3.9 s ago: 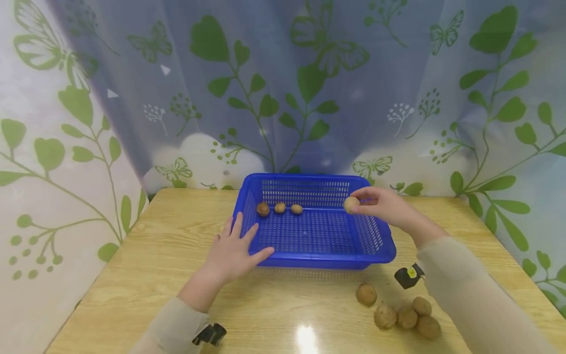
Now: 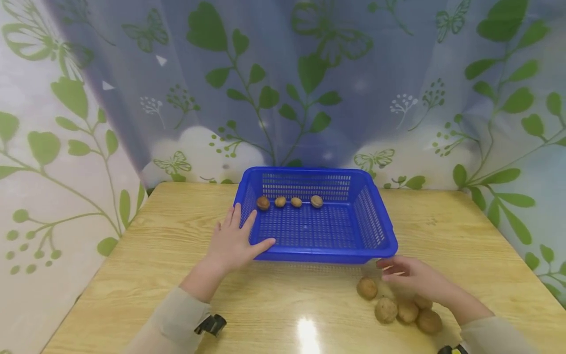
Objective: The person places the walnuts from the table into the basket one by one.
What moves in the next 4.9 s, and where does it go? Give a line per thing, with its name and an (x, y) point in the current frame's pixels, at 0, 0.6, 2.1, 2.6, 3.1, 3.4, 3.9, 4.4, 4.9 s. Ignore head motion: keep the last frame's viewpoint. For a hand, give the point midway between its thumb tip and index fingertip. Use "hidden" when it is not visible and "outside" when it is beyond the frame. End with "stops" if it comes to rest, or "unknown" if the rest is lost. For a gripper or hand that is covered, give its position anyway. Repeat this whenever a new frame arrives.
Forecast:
round brown walnut: (367, 288) (367, 288) (367, 285) (377, 279) (389, 270) (394, 253) (382, 230) (363, 210) (350, 194)
right hand: (376, 265) (361, 279) (361, 273) (370, 272) (384, 262) (389, 246) (376, 224) (358, 206) (346, 193)

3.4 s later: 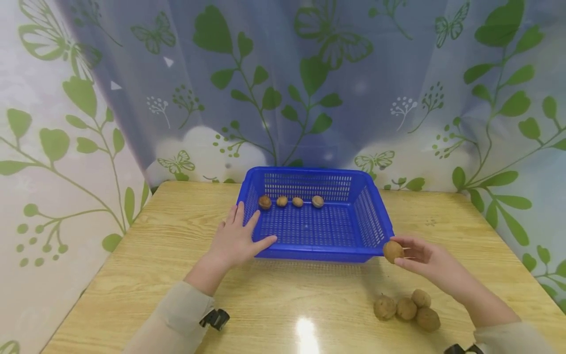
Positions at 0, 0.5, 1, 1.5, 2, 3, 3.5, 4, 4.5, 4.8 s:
round brown walnut: (393, 252) (381, 229) (363, 209) (351, 194) (345, 180) (334, 203) stops
right hand: (388, 244) (376, 223) (358, 206) (346, 193) (341, 181) (338, 187) (359, 181) (379, 198) (396, 226) (406, 249)

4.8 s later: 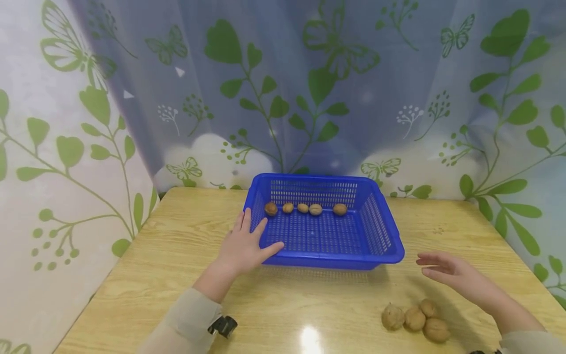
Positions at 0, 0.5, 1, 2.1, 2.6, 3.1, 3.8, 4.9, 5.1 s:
small tan walnut: (429, 309) (429, 309) (429, 308) (427, 300) (424, 278) (422, 266) (414, 249) (359, 189) (349, 187)
right hand: (413, 257) (422, 282) (424, 292) (418, 290) (416, 270) (414, 257) (405, 240) (352, 187) (345, 184)

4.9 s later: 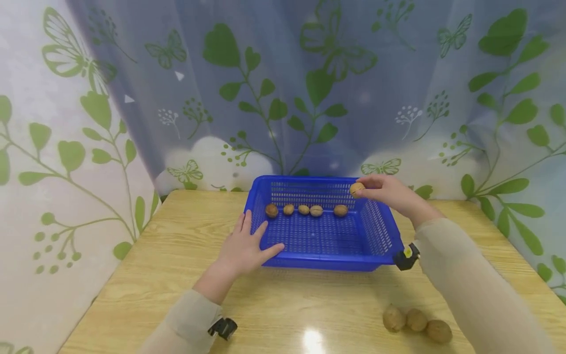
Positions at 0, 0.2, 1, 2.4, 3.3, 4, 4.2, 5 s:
small tan walnut: (357, 190) (348, 188) (338, 197) (267, 231) stops
right hand: (352, 188) (345, 185) (337, 197) (348, 186) (390, 227) (418, 272) (423, 282) (427, 311)

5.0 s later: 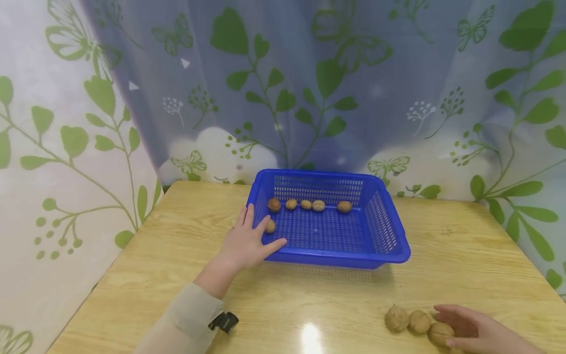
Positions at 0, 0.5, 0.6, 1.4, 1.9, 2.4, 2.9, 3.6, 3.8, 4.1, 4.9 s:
large oval brown walnut: (441, 334) (441, 330) (441, 329) (442, 302) (430, 258) (402, 220) (375, 185) (362, 186) (363, 187) (363, 188) (361, 227)
right hand: (430, 313) (429, 318) (431, 319) (430, 292) (421, 250) (395, 216) (369, 181) (356, 183) (358, 186) (359, 186) (363, 178)

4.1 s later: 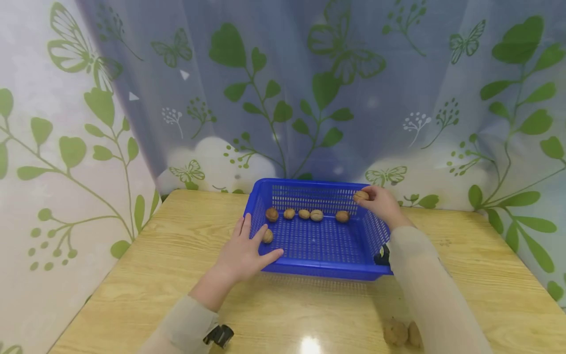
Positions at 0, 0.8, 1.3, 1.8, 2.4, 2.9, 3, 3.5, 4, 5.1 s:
large oval brown walnut: (361, 197) (359, 237) stops
medium tan walnut: (415, 333) (415, 333) (415, 333) (415, 333) (415, 333) (415, 333) (418, 334) (418, 334) (419, 330) (416, 310)
right hand: (356, 195) (360, 187) (372, 202) (395, 230) (414, 272) (411, 313) (411, 318) (408, 324) (410, 319) (407, 298)

